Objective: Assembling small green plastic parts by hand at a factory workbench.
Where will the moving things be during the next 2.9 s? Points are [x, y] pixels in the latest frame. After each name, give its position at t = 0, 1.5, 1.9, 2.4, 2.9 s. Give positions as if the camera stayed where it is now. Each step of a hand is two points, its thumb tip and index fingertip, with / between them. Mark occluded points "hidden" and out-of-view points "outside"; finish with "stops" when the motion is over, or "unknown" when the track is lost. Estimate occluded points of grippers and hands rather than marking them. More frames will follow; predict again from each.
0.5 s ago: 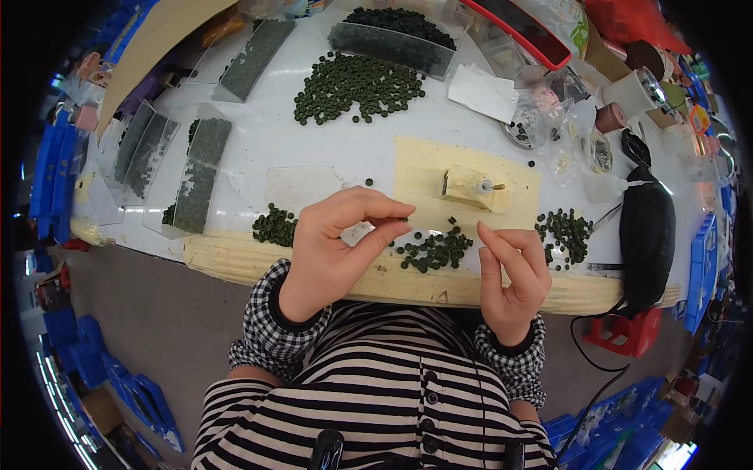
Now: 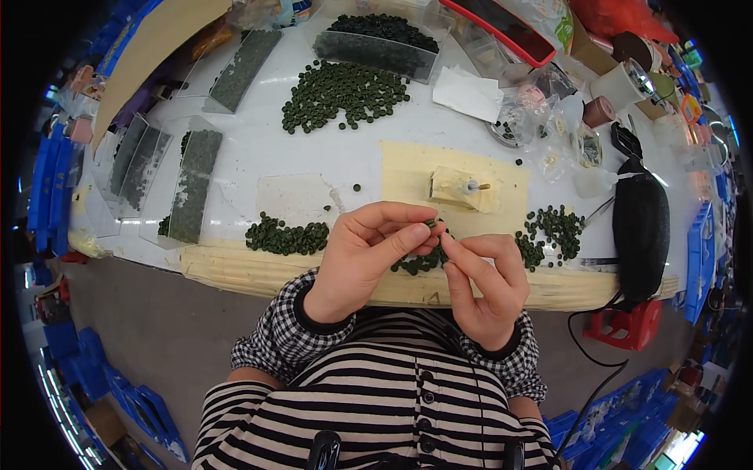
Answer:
small green plastic cap: [431, 223] [440, 234] stops
left hand: [417, 229]/[431, 209] [427, 246]/[438, 224] stops

